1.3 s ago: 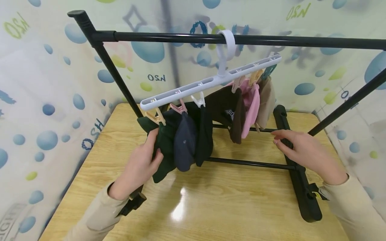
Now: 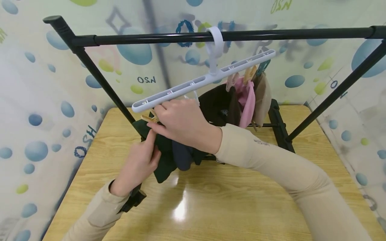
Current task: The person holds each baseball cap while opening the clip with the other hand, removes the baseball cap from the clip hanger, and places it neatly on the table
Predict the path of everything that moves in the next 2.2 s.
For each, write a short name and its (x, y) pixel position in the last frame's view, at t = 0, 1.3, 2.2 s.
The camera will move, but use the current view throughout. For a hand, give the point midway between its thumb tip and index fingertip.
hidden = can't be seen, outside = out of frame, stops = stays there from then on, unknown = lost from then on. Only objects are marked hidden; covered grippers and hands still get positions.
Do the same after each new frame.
dark green baseball cap: (163, 154) (159, 146) (162, 145)
white clip hanger: (209, 78) (218, 76) (221, 76)
left hand: (154, 139) (152, 127) (156, 125)
right hand: (153, 120) (142, 98) (151, 92)

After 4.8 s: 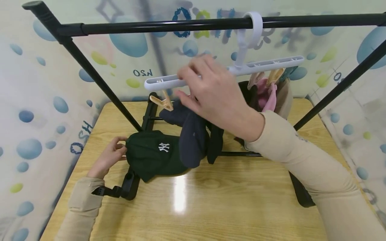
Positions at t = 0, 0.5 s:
right hand: (175, 85) (195, 74)

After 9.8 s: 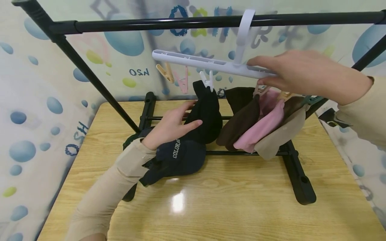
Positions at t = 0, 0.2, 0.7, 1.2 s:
black baseball cap: (206, 115) (204, 115) (201, 122) (198, 130)
white clip hanger: (238, 69) (235, 68) (231, 68) (229, 67)
right hand: (252, 76) (248, 75) (244, 76) (242, 75)

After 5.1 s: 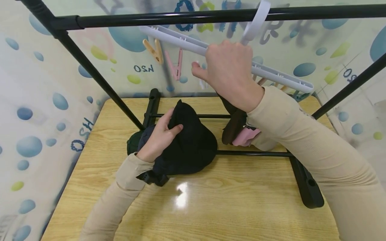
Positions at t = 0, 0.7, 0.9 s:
black baseball cap: (189, 140) (183, 149) (183, 149)
left hand: (178, 114) (161, 135) (161, 143)

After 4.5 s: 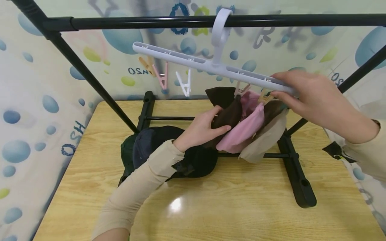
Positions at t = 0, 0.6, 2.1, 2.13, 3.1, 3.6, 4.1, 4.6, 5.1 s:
brown baseball cap: (227, 116) (224, 119) (220, 136) (220, 136) (220, 134) (223, 134) (221, 134) (208, 140) (202, 148)
white clip hanger: (216, 68) (216, 69) (215, 71) (215, 71) (213, 72) (210, 76) (220, 61) (221, 65) (228, 69)
left hand: (225, 122) (218, 118) (217, 123) (217, 123) (216, 129) (218, 129) (213, 133) (197, 131) (184, 144)
right hand: (271, 88) (273, 84) (268, 93) (267, 93) (240, 92) (239, 87) (246, 80) (249, 84) (254, 84)

